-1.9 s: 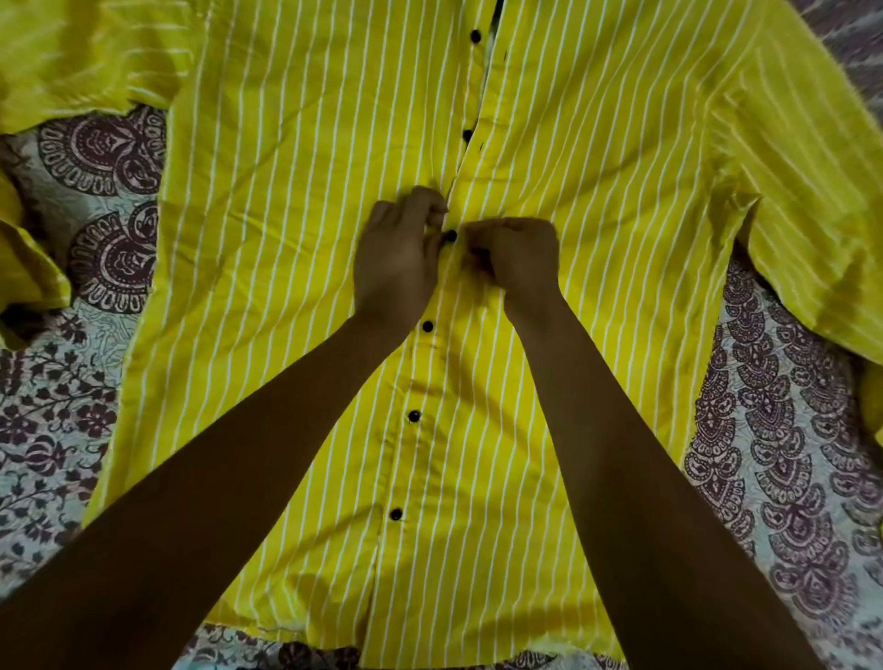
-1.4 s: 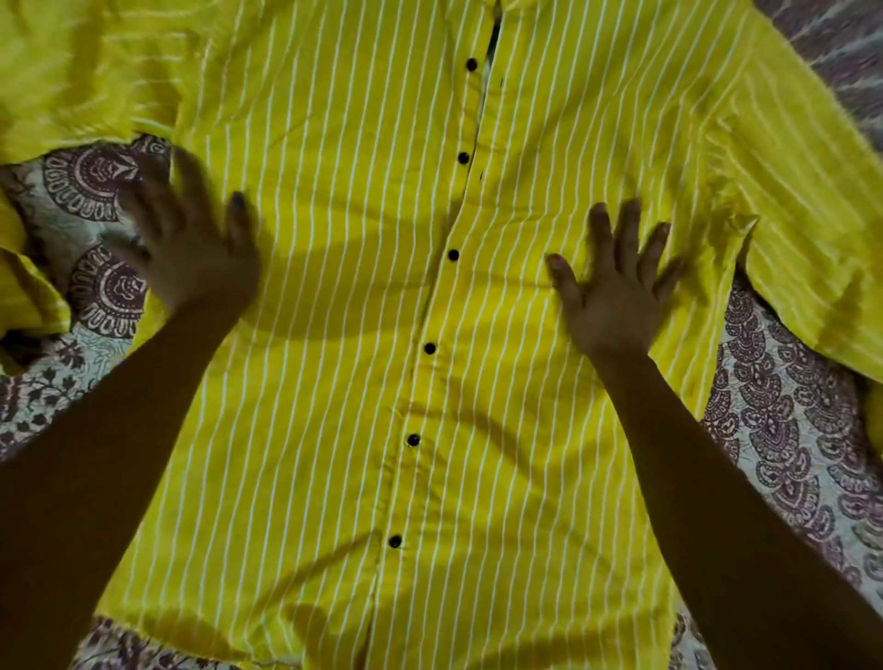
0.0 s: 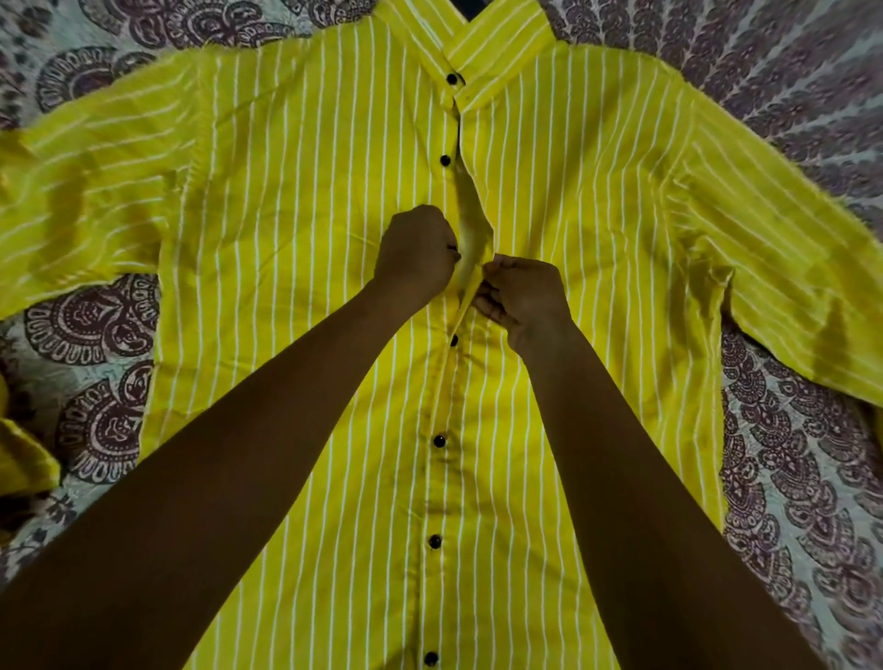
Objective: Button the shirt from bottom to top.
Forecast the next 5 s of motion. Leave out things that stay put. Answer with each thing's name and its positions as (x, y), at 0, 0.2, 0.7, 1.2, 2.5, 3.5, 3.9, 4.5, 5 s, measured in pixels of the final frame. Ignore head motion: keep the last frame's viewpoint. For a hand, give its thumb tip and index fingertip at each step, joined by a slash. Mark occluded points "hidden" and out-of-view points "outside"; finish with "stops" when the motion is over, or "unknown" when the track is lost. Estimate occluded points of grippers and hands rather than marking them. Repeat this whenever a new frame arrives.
left hand: (456, 246)/(446, 238) (458, 251)/(458, 246) (445, 260)/(449, 245) (448, 259)/(453, 252) (440, 248)/(429, 237) (427, 151)/(435, 147) (454, 164)/(446, 153) (448, 152)/(445, 149) (448, 164)/(452, 154)
right hand: (488, 277)/(483, 267) (472, 274)/(460, 256) (468, 274)/(455, 254) (471, 274)/(462, 254) (464, 254)/(469, 260) (444, 166)/(468, 165) (483, 181)/(488, 182) (470, 171)/(472, 158) (468, 171)/(484, 144)

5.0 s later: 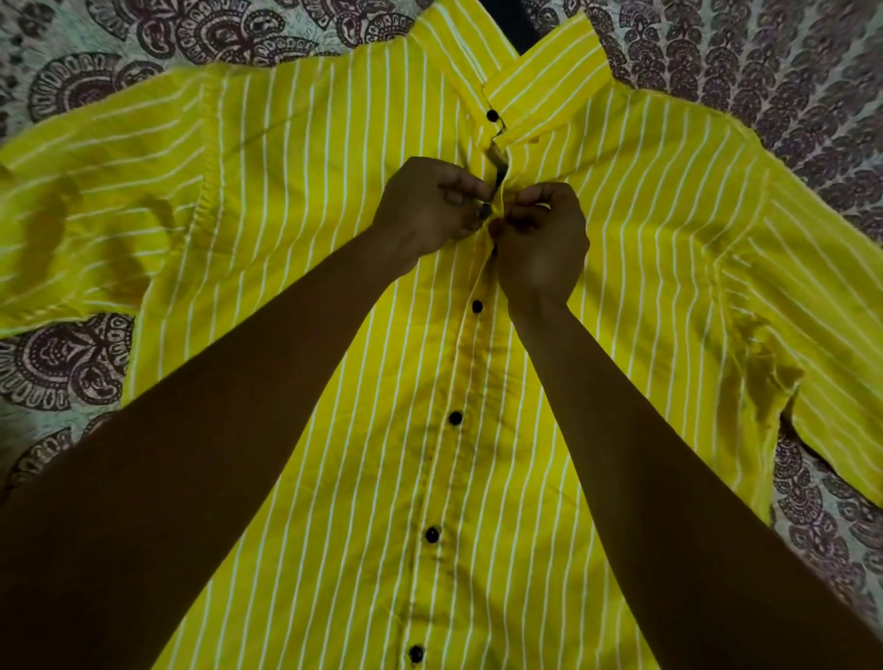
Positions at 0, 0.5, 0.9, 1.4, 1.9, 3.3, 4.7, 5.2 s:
left hand: (475, 213)/(481, 201) (476, 215)/(480, 203) (486, 195)/(484, 198) (475, 201)/(467, 202) (455, 212)/(458, 182) (485, 230)/(463, 138) (501, 113)/(516, 88) (506, 116)/(510, 90)
right hand: (497, 224)/(518, 198) (500, 236)/(528, 206) (492, 213)/(535, 202) (487, 214)/(530, 198) (478, 205)/(510, 196) (509, 236)/(566, 179) (518, 108)/(521, 91) (521, 113)/(551, 97)

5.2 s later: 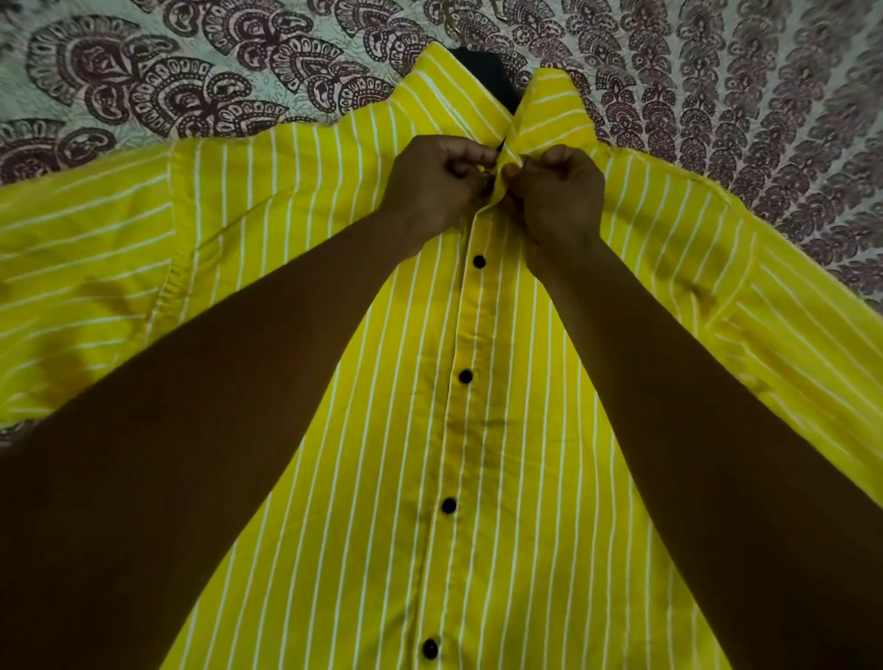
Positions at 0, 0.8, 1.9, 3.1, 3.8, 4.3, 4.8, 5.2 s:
left hand: (488, 180)/(491, 153) (478, 181)/(474, 160) (471, 191)/(471, 160) (498, 158)/(494, 138) (498, 159)/(486, 149) (495, 172)/(485, 164) (496, 168)/(488, 163) (502, 178)/(496, 177)
right hand: (504, 178)/(536, 164) (500, 185)/(529, 150) (495, 190)/(501, 151) (506, 174)/(552, 147) (497, 174)/(543, 143) (498, 184)/(535, 151) (513, 178)/(546, 162) (510, 185)/(561, 160)

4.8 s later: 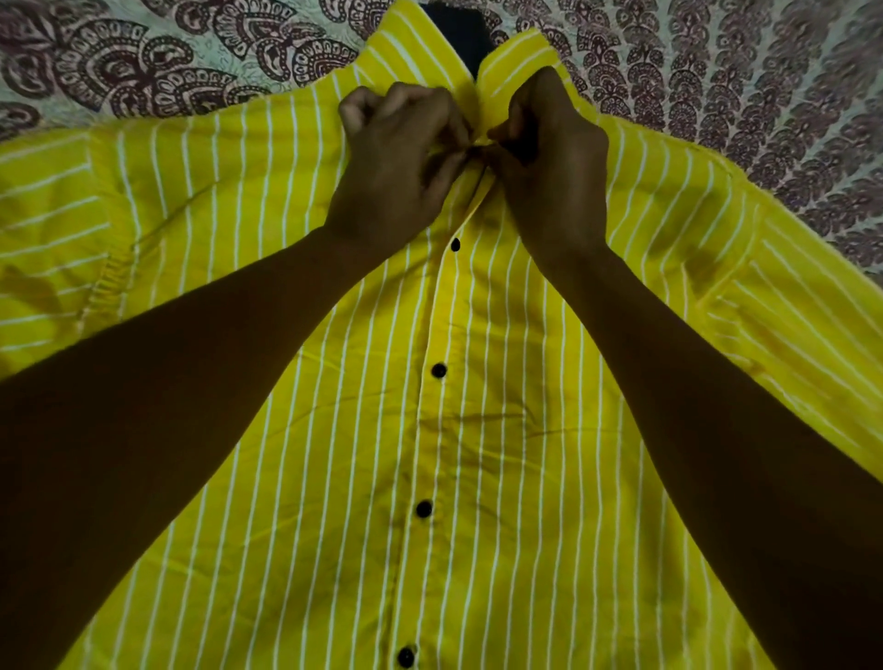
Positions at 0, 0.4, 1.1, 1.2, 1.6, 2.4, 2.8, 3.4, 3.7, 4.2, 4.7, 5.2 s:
left hand: (467, 137)/(459, 133) (474, 149)/(468, 149) (468, 152)/(458, 143) (465, 139)/(454, 127) (466, 138)/(459, 132) (469, 159)/(456, 168) (469, 166)/(464, 149) (455, 137)/(458, 133) (464, 148)/(483, 123) (447, 131)/(450, 128) (435, 128)/(429, 130) (456, 135)/(457, 132)
right hand: (486, 149)/(519, 127) (484, 157)/(535, 125) (505, 151)/(505, 128) (502, 145)/(503, 125) (480, 152)/(510, 123) (485, 164)/(504, 120) (475, 174)/(503, 134) (452, 169)/(516, 136) (456, 168)/(515, 123) (460, 151)/(519, 119) (455, 143)/(511, 124) (457, 141)/(503, 116)

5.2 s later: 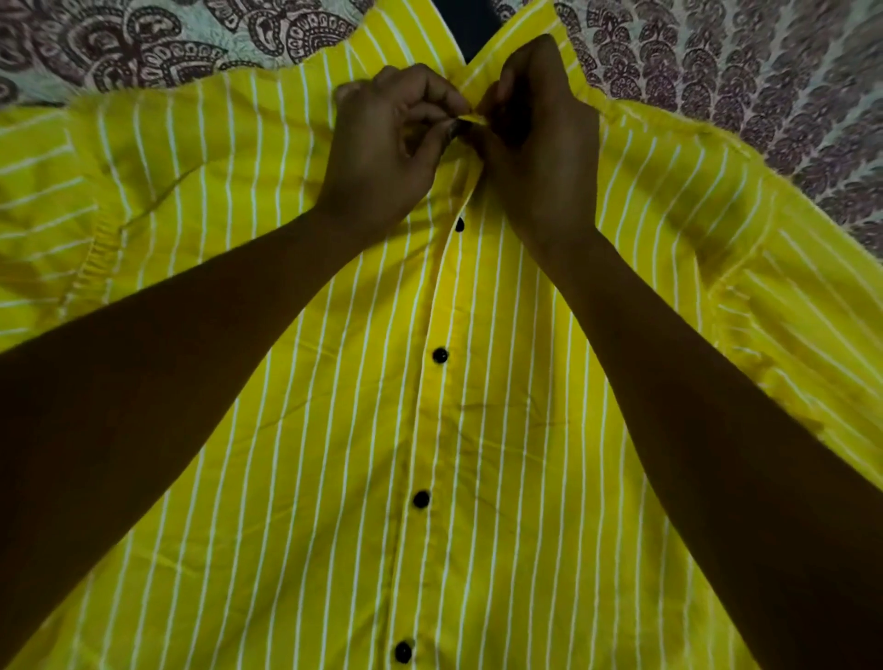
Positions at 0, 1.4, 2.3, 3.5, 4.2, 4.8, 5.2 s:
left hand: (459, 115)/(460, 112) (490, 137)/(469, 127) (468, 142)/(493, 119) (464, 156)/(473, 145) (456, 152)/(436, 124) (455, 153)/(431, 127) (457, 153)/(427, 127)
right hand: (460, 120)/(508, 93) (515, 153)/(514, 119) (489, 95)/(496, 116) (483, 151)/(507, 144) (482, 167)/(529, 116) (490, 156)/(533, 118) (485, 164)/(527, 124)

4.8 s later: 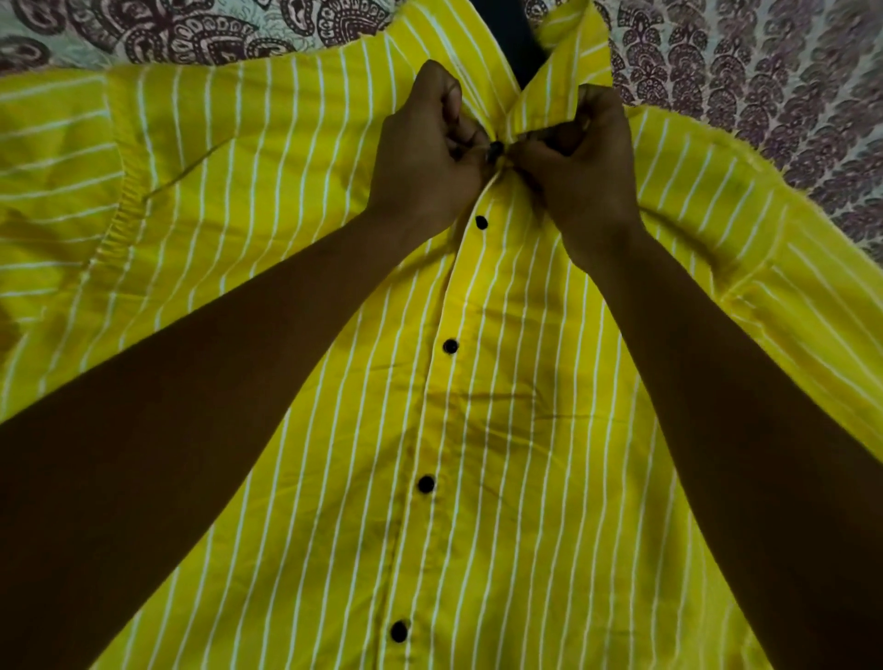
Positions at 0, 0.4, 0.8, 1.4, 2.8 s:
left hand: (479, 143)/(458, 115) (481, 143)/(454, 115) (479, 142)/(455, 117) (469, 151)/(452, 119) (440, 124)/(447, 84)
right hand: (514, 149)/(560, 113) (508, 157)/(554, 119) (506, 146)/(544, 110) (480, 161)/(541, 115) (501, 138)/(576, 98)

